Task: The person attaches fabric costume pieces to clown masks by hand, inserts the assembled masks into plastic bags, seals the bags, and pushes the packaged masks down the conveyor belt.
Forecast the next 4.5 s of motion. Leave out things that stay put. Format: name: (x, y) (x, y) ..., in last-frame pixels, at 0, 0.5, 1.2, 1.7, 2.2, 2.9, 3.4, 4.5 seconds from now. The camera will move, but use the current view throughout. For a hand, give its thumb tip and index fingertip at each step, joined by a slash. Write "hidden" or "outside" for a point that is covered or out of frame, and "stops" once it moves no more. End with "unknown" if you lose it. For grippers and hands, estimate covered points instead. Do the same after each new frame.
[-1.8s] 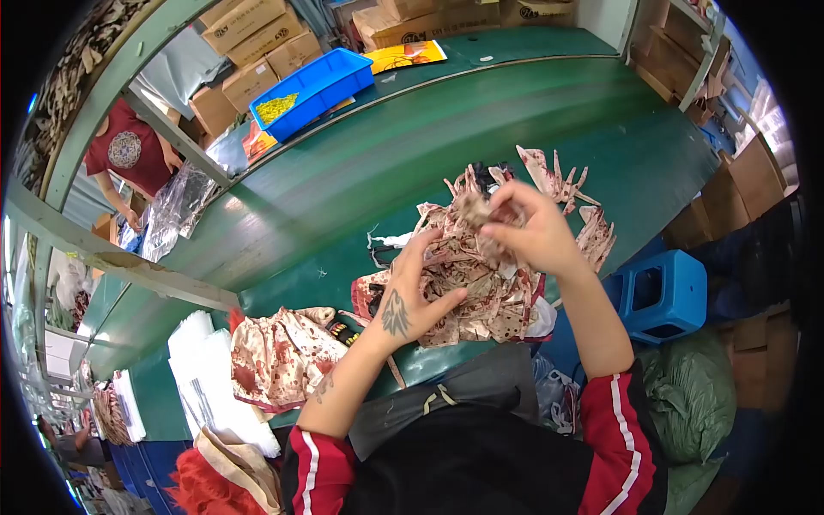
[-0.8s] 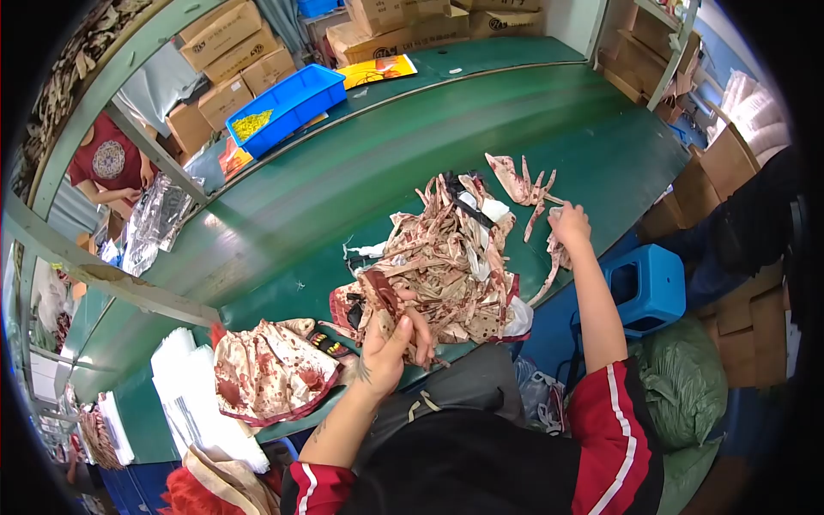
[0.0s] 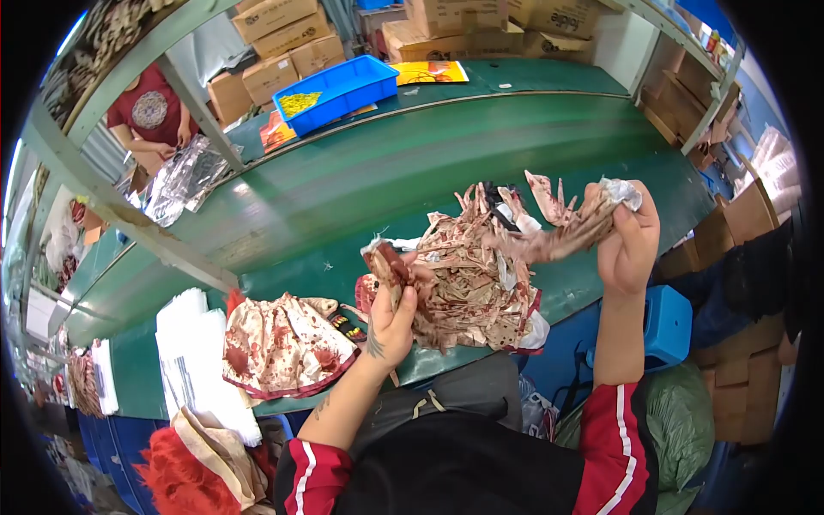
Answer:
blood-stained costume glove: (395, 277) (348, 309) (275, 358) (283, 356) hidden hidden hidden hidden
blood-stained costume glove: (564, 237) (370, 319) (276, 329) (275, 349) hidden hidden hidden hidden
blood-splattered ruffled fabric collar: (283, 344) (283, 344) (283, 344) (283, 344) (293, 350) (282, 347) (276, 360) (292, 362)
left hand: (412, 287)/(414, 255) (363, 293)/(404, 279) (274, 360)/(247, 341) (259, 327)/(237, 307) (278, 322)/(258, 313) (291, 332)/(263, 314) (261, 352)/(264, 330) (267, 402)/(242, 363)
right hand: (616, 205)/(610, 192) (364, 249)/(366, 241) (318, 286)/(306, 262) (307, 359)/(300, 335) (294, 325)/(295, 306) (280, 323)/(286, 301) (282, 341)/(274, 316) (284, 330)/(273, 298)

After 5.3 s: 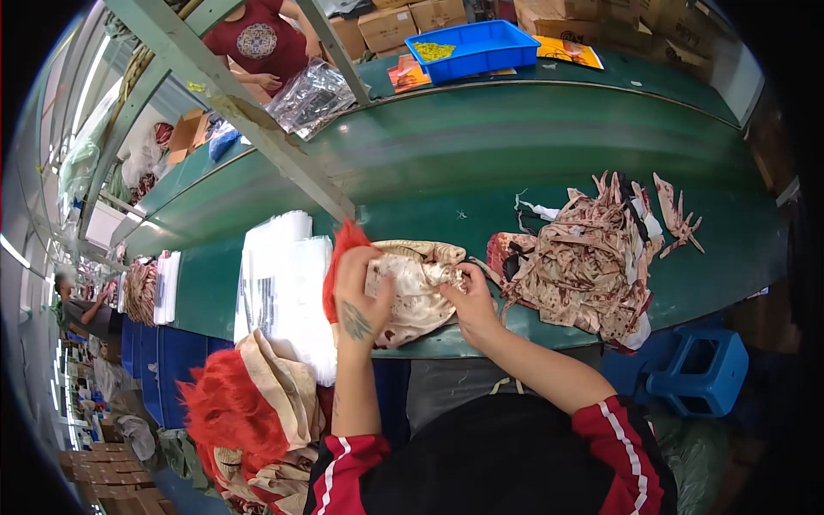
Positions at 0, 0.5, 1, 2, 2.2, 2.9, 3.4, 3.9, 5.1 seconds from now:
clear plastic zip bag: hidden hidden hidden (268, 301) (270, 304) (273, 295) (270, 296) (226, 288) (407, 297)
left hand: (387, 275)/(379, 256) (425, 290)/(404, 254) (309, 288)/(281, 278) (277, 286)/(274, 292) (278, 290)/(275, 297) (285, 285)/(281, 293) (284, 290)/(283, 293) (201, 259)/(203, 266) (476, 305)/(472, 309)
right hand: (438, 288)/(449, 268) (436, 283)/(449, 261) (460, 340)/(449, 320) (472, 340)/(467, 318) stops

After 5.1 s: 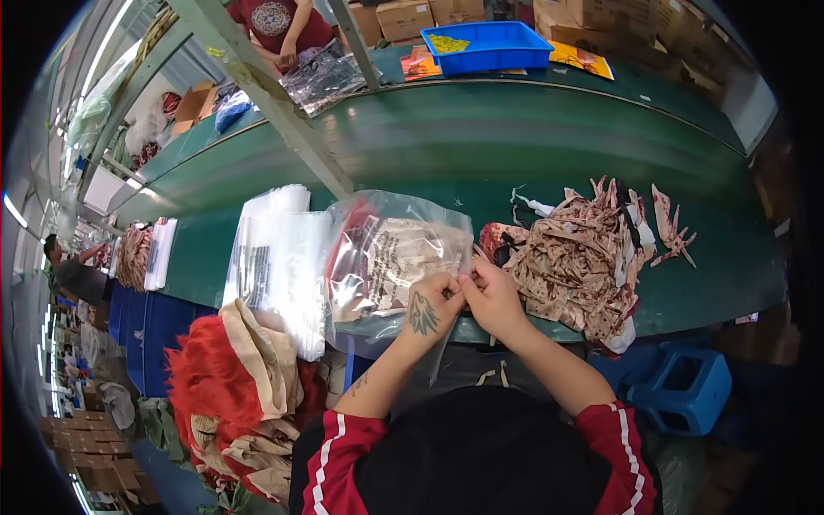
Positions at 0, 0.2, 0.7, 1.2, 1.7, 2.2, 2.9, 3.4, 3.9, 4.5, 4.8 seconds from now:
clear plastic zip bag: (397, 273) (401, 269) (390, 270) (394, 267) (400, 268) (419, 289) (384, 272) (346, 279) (315, 274) (288, 295) (261, 299)
left hand: (464, 288)/(459, 292) (461, 291)/(457, 291) (459, 290)/(455, 296) (451, 285)/(450, 296) (460, 291)/(456, 294) (454, 297)/(454, 309) (409, 286)/(409, 300) (443, 288)/(429, 277) (495, 331)/(482, 311) (244, 248)/(234, 231) (177, 210)/(175, 210)
right hand: (460, 276)/(463, 279) (464, 274)/(463, 281) (459, 278)/(465, 284) (461, 280)/(469, 288) (473, 286)/(481, 293) (451, 292)/(454, 297) (429, 307)/(426, 302) (347, 277)/(309, 265) (272, 295)/(244, 274) (335, 319)/(311, 295) (286, 313)/(256, 303)

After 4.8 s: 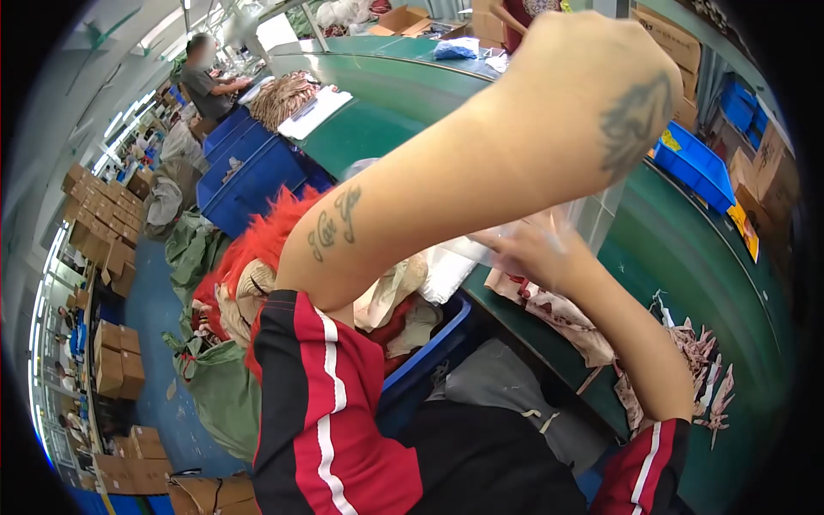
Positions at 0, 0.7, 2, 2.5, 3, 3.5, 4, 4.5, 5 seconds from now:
blood-splattered ruffled fabric collar: (556, 303) (556, 303) (556, 303) (588, 293) (631, 301) (587, 267) (577, 261) (551, 288) (584, 294)
red-haired clown mask: (551, 305) (551, 305) (551, 305) (604, 279) (673, 276) (609, 256) (586, 262) (551, 286) (580, 291)
clear plastic zip bag: (541, 225) (502, 220) (497, 230) (489, 224) (560, 246) (577, 218) (568, 255) (559, 288) (567, 290)
left hand: (617, 115)/(608, 111) (578, 121)/(592, 135) (511, 209)/(523, 204) (512, 194)/(537, 186) (575, 207)/(595, 194) (628, 322)/(658, 309) (570, 361)/(574, 357) (610, 357)/(597, 355) (587, 283)/(590, 243)
right hand: (495, 249)/(478, 219) (476, 243)/(460, 213) (547, 279)/(576, 232) (575, 259)/(581, 246) (623, 256)/(625, 226) (580, 224)/(573, 207) (566, 235)/(565, 223) (543, 249)/(546, 234) (597, 281)/(591, 256)

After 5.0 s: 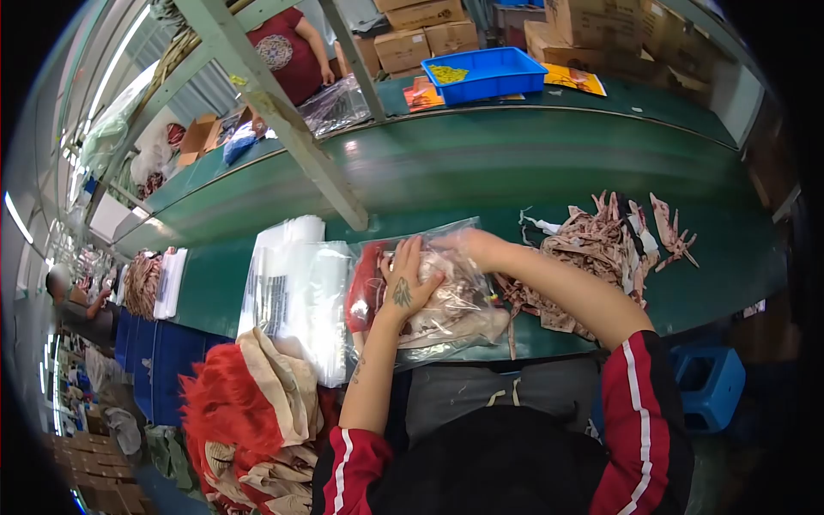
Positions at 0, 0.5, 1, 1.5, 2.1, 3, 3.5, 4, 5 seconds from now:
blood-splattered ruffled fabric collar: (435, 291) (435, 289) (428, 288) (425, 281) (398, 251) (439, 291) stops
red-haired clown mask: (422, 299) (425, 299) (418, 294) (414, 287) (401, 259) (430, 296) stops
clear plastic zip bag: (427, 294) (425, 292) (426, 287) (417, 278) (415, 265) (437, 288) (438, 292) stops
left hand: (440, 273)/(417, 238) (433, 270)/(421, 244) (447, 206)/(437, 188) (473, 199)/(466, 215) (498, 203)/(491, 219) (477, 213)/(473, 222) (491, 211)/(482, 220) (484, 208)/(481, 213) (468, 205)/(470, 211)
right hand: (446, 265)/(425, 249) (489, 258)/(469, 242) (469, 321)/(471, 280) (470, 331)/(466, 326) (456, 327)/(464, 321) (511, 317)/(509, 313) (526, 299)/(530, 281) (484, 228)/(490, 208) (472, 220)/(482, 221)

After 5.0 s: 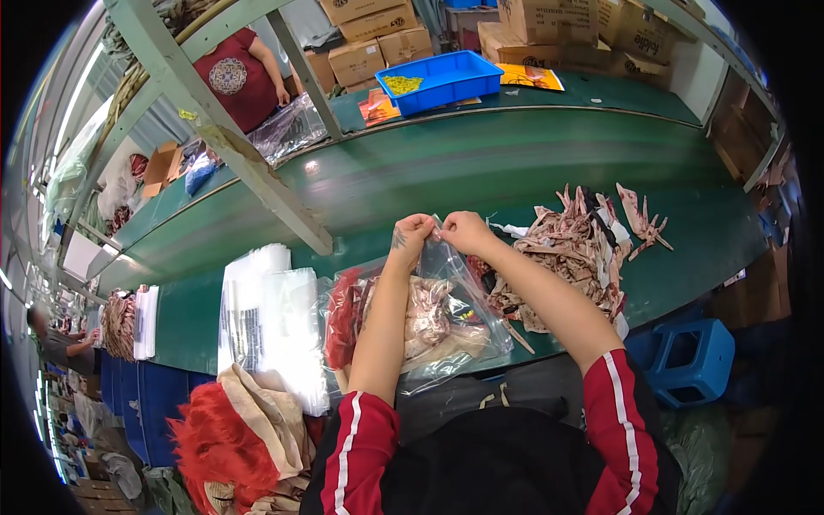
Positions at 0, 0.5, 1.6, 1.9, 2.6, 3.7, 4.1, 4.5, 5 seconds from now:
left hand: (432, 218)/(435, 224) (433, 220)/(436, 224) (411, 209)/(415, 211) (403, 207)/(408, 209) (394, 207)/(399, 207) (417, 206)/(422, 208) (420, 207)/(425, 210) (412, 207)/(416, 208) (412, 204)/(416, 206)
right hand: (437, 233)/(447, 233) (436, 228)/(444, 227) (445, 258)/(453, 261) (458, 281)/(469, 283) (475, 297)/(482, 293) (499, 333)/(504, 336) (484, 293)/(493, 290) (447, 258)/(456, 260) (490, 319)/(498, 322)

